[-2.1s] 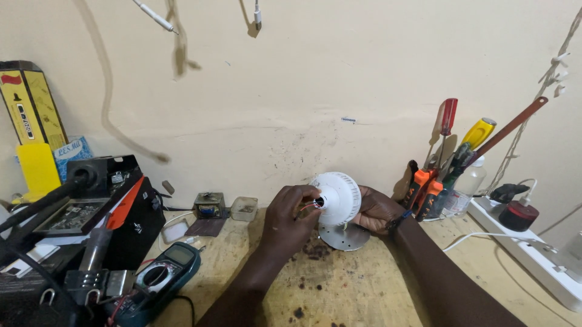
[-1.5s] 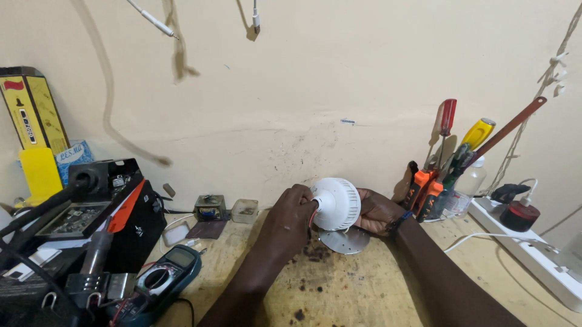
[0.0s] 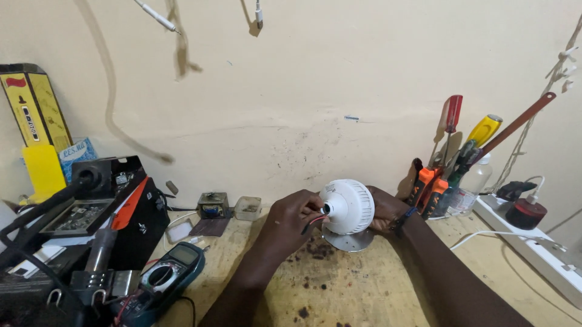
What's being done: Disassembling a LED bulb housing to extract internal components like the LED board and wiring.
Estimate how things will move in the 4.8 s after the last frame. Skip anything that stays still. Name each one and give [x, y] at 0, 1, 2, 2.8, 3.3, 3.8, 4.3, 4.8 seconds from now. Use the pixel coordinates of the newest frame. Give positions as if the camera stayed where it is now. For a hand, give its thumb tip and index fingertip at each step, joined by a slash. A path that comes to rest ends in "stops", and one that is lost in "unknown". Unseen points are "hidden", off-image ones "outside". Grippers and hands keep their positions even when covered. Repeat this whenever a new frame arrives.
white LED bulb housing: [347, 206] [339, 201] [338, 200] [340, 200] [335, 205] [337, 203] [340, 201] [342, 205]
left hand: [322, 213]/[322, 202] [303, 224]/[319, 218] [310, 216]/[316, 214] [320, 209]/[317, 212] [325, 211]/[320, 206] [327, 219]/[327, 204] [331, 219]/[328, 205] [328, 218]/[322, 206]
right hand: [345, 209]/[332, 195] [345, 211]/[331, 197] [351, 206]/[340, 198] [356, 210]/[344, 200] [347, 208]/[338, 202] stops

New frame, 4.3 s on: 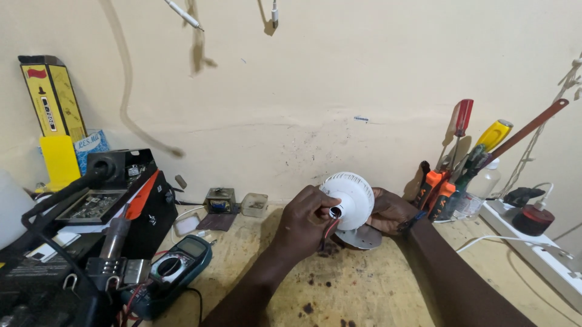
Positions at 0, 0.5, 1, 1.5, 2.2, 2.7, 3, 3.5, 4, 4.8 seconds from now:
white LED bulb housing: [347, 200] [349, 203] [351, 204] [346, 204] [347, 205] [346, 206] [350, 208] [350, 208] [350, 209] [349, 219]
round LED board: [360, 237] [358, 239] [358, 241] [357, 242] [357, 242] [355, 242] [356, 243] [356, 243] [359, 244] [368, 246]
left hand: [339, 217]/[336, 202] [336, 216]/[330, 203] [331, 203]/[327, 205] [317, 210]/[320, 213] [321, 217]/[323, 223] [330, 214]/[318, 198] [331, 215]/[326, 201] [327, 216]/[330, 212] [335, 228]/[340, 205] [357, 226]/[352, 204]

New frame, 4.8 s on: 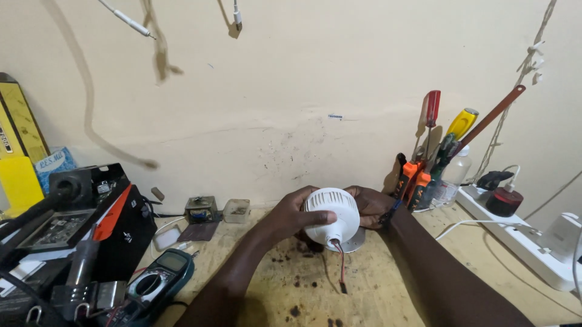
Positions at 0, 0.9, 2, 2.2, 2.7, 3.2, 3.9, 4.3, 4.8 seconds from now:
white LED bulb housing: [331, 216] [328, 211] [325, 207] [324, 208] [325, 212] [324, 213] [311, 208] stops
round LED board: [353, 241] [349, 238] [343, 238] [343, 239] [347, 237] [346, 237] [336, 228] [329, 234] [330, 232]
left hand: [336, 223]/[332, 201] [327, 197]/[322, 204] [320, 193]/[318, 199] [320, 193]/[320, 197] [323, 205]/[328, 195] [320, 207]/[328, 197] [303, 200]/[314, 192] stops
right hand: [342, 211]/[328, 203] [344, 208]/[334, 196] [348, 204]/[333, 192] [348, 204]/[332, 191] [348, 203]/[333, 191] [345, 205]/[332, 193] [359, 158]/[360, 168] [346, 180]/[347, 184] [354, 197]/[350, 197]

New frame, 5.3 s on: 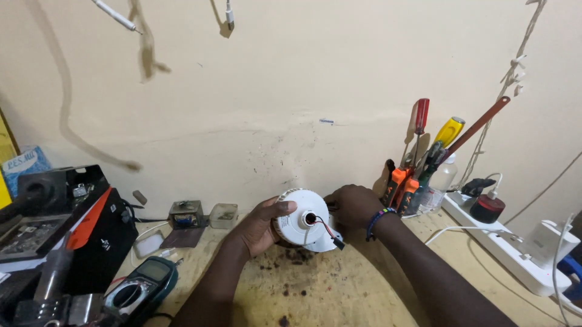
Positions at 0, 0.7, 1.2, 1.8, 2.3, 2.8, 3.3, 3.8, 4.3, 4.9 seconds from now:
black tweezers: [331, 206] [337, 184] [330, 194] [328, 205] [327, 207] [330, 201] [336, 190] [338, 191] [342, 187] [346, 186]
right hand: [334, 216]/[330, 212] [315, 199]/[314, 192] [317, 203]/[315, 196] [320, 207]/[318, 206] [317, 207]/[316, 205] [318, 206]/[318, 202] [322, 203]/[322, 196] [327, 201]/[329, 194] [326, 192]/[318, 185] [323, 196]/[314, 194]

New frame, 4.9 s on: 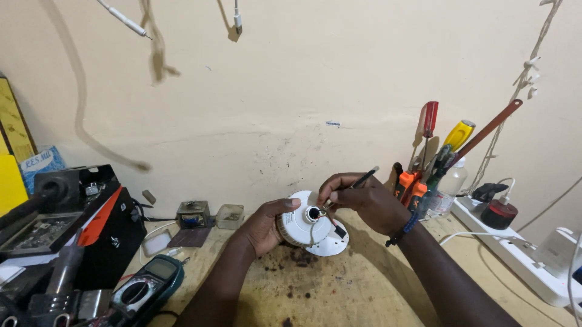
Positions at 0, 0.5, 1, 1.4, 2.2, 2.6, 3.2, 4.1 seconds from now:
white LED bulb housing: [303, 219] [303, 220] [303, 216] [300, 215] [296, 218] [292, 217] [289, 211] [289, 211]
round LED board: [329, 240] [329, 240] [330, 236] [329, 235] [332, 238] [322, 242] [318, 235] [323, 227]
black tweezers: [352, 187] [335, 192] [332, 187] [322, 203] [326, 211] [320, 222] [326, 215] [321, 198]
left hand: [301, 201]/[311, 203] [301, 201]/[310, 202] [300, 204]/[309, 196] [297, 209]/[306, 196] [288, 222]/[301, 201] [289, 218]/[299, 200] [283, 212]/[293, 193] [286, 211]/[295, 193]
right hand: [329, 197]/[320, 195] [321, 202]/[311, 195] [317, 203]/[314, 204] [315, 213]/[315, 213] [317, 222]/[312, 214] [306, 231]/[305, 229] [306, 221]/[302, 221] [313, 206]/[311, 199]

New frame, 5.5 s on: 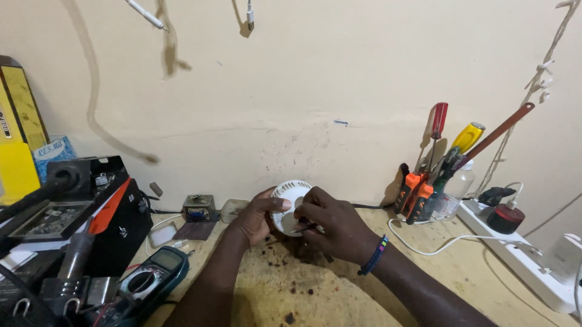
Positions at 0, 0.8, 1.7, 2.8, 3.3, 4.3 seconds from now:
white LED bulb housing: [289, 207] [296, 209] [312, 242] [285, 203] [292, 204] [288, 208]
round LED board: hidden [314, 233] [337, 265] [288, 196] [301, 198] [295, 199]
black tweezers: [307, 223] [325, 194] [340, 184] [397, 230] stops
left hand: [290, 205]/[296, 191] [293, 197]/[298, 193] [322, 215]/[325, 200] [258, 181]/[268, 179] [274, 180]/[284, 183] [282, 188]/[291, 194]
right hand: [301, 229]/[299, 218] [314, 202]/[310, 203] [325, 189]/[323, 188] [302, 226]/[317, 158] [288, 233]/[314, 165] [298, 233]/[308, 163]

